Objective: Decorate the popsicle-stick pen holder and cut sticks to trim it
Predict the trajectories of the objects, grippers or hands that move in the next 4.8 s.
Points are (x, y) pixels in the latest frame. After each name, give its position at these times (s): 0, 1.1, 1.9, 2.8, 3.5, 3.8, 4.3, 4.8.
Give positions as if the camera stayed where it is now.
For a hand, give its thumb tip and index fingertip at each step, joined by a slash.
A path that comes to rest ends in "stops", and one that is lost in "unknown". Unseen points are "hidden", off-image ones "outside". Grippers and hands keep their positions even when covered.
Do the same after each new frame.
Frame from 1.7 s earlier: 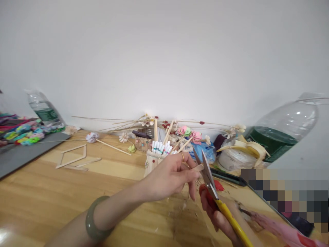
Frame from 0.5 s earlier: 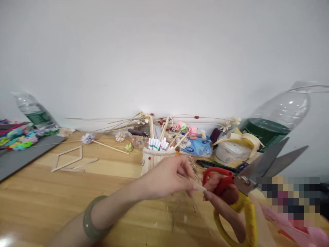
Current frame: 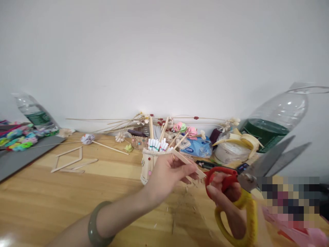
scissors with red and yellow handles: (248, 180) (208, 185) (209, 186) (203, 186) (203, 186) (203, 186) (231, 176) (272, 194)
wooden popsicle stick: (188, 163) (181, 156) (180, 155) (176, 152) (176, 149) (176, 149) (180, 162) (205, 186)
left hand: (202, 165)/(196, 169) (193, 159)/(192, 161) (193, 159)/(191, 161) (187, 160)/(186, 160) (186, 159)/(183, 157) (187, 159)/(183, 157) (196, 164)/(185, 166) (212, 190)/(207, 188)
right hand: (208, 185)/(212, 188) (202, 199)/(185, 183) (205, 205)/(196, 203) (201, 202)/(202, 206) (197, 203)/(202, 207) (195, 202)/(202, 209) (204, 189)/(206, 190) (216, 181)/(225, 183)

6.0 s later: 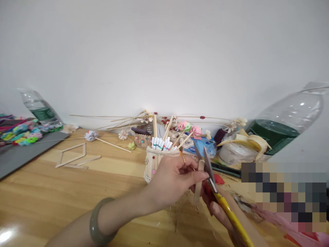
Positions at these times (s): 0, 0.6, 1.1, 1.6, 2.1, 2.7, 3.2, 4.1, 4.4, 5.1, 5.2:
scissors with red and yellow handles: (214, 187) (213, 187) (214, 188) (215, 188) (215, 188) (213, 187) (214, 189) (234, 179) (224, 177) (219, 178) (219, 178)
wooden popsicle stick: (198, 183) (201, 185) (200, 184) (200, 184) (195, 179) (187, 179) (184, 178) (188, 172) (190, 175) stops
left hand: (209, 175)/(200, 180) (216, 173)/(198, 178) (213, 175)/(196, 180) (213, 175)/(198, 182) (206, 175)/(194, 184) (200, 174)/(185, 182) (197, 174)/(185, 182) (197, 164)/(196, 171) (202, 166)/(194, 173) stops
right hand: (207, 201)/(198, 198) (211, 204)/(191, 194) (213, 203)/(205, 205) unknown

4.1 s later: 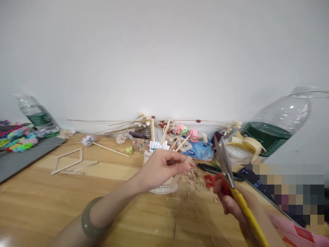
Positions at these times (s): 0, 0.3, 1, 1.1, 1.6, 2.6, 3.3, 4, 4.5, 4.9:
scissors with red and yellow handles: (230, 182) (220, 180) (215, 181) (215, 181) (215, 180) (213, 184) (214, 187) (212, 183) (208, 180) (204, 180)
wooden popsicle stick: (184, 176) (185, 179) (187, 178) (187, 178) (186, 177) (188, 176) (190, 176) (185, 178) (183, 182) (181, 183)
left hand: (192, 167)/(192, 175) (197, 170)/(190, 177) (198, 172)/(190, 178) (199, 172)/(191, 177) (196, 171)/(190, 178) (196, 174)/(197, 173) (194, 172)/(198, 175) (193, 170)/(192, 179) (195, 171)/(191, 181) (192, 170)/(188, 180)
right hand: (212, 194)/(214, 195) (207, 189)/(228, 194) (209, 192)/(228, 195) (210, 192)/(228, 197) (209, 191)/(229, 196) (205, 193)/(219, 197) (202, 198)/(219, 201) (201, 193)/(217, 192) (206, 188)/(218, 189) (202, 189)/(214, 193)

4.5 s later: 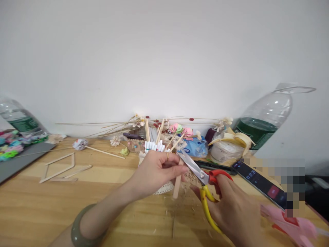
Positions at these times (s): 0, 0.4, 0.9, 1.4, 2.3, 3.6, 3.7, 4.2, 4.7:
scissors with red and yellow handles: (203, 176) (199, 177) (235, 174) (243, 177) (244, 179) (195, 185) (195, 185) (197, 184) (199, 184)
wooden popsicle stick: (178, 180) (176, 181) (188, 179) (193, 191) (190, 172) (175, 150) stops
left hand: (189, 168)/(185, 178) (186, 168)/(183, 177) (195, 181)/(195, 190) (201, 193)/(194, 184) (202, 176)/(195, 182) (185, 160)/(179, 158) (184, 159)/(177, 157) (184, 159)/(175, 158) (185, 161)/(175, 157)
right hand: (201, 184)/(212, 184) (198, 185)/(209, 188) (201, 184)/(207, 187) (201, 183)/(205, 184) (202, 184)/(205, 189) (226, 183)/(201, 209) (226, 185)/(202, 209) (187, 203)/(195, 206) (186, 204)/(201, 208)

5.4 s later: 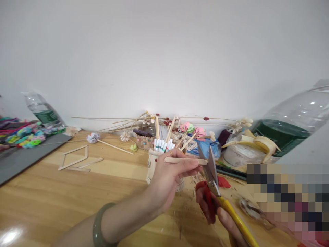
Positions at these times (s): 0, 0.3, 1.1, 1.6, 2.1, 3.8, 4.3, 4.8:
wooden popsicle stick: (186, 161) (186, 167) (186, 169) (186, 169) (187, 167) (186, 163) (185, 162) (183, 159)
left hand: (200, 161)/(187, 164) (200, 165)/(188, 170) (199, 167)/(185, 171) (198, 167)/(185, 171) (200, 167)/(187, 171) (202, 167)/(187, 166) (201, 167)/(187, 165) (198, 166)/(190, 164)
right hand: (209, 202)/(198, 203) (213, 209)/(201, 206) (205, 208)/(210, 210) (208, 207)/(217, 213) (222, 206)/(211, 210) unknown

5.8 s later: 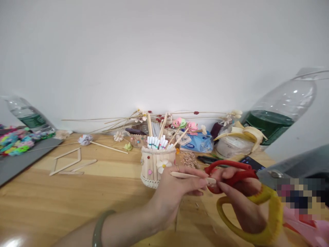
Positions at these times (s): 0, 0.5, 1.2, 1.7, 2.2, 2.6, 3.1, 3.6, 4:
scissors with red and yellow handles: (270, 177) (262, 180) (245, 168) (248, 171) (210, 175) (206, 179) (204, 180) (207, 181) (208, 182)
wooden popsicle stick: (193, 177) (200, 180) (191, 171) (198, 194) (194, 177) stops
left hand: (215, 183)/(207, 179) (206, 184)/(208, 177) (203, 169)/(196, 170) (212, 185)/(206, 193) (202, 167)/(195, 169) (203, 166)/(190, 168) (203, 165)/(189, 169) (203, 168)/(189, 170) (198, 169)/(188, 170)
right hand: (211, 180)/(222, 180) (211, 176)/(217, 179) (208, 175)/(209, 170) (208, 176)/(214, 179) (201, 189)/(201, 194) (202, 192)/(203, 195) (216, 192)/(209, 200) (198, 197)/(204, 199) (203, 199)/(204, 202)

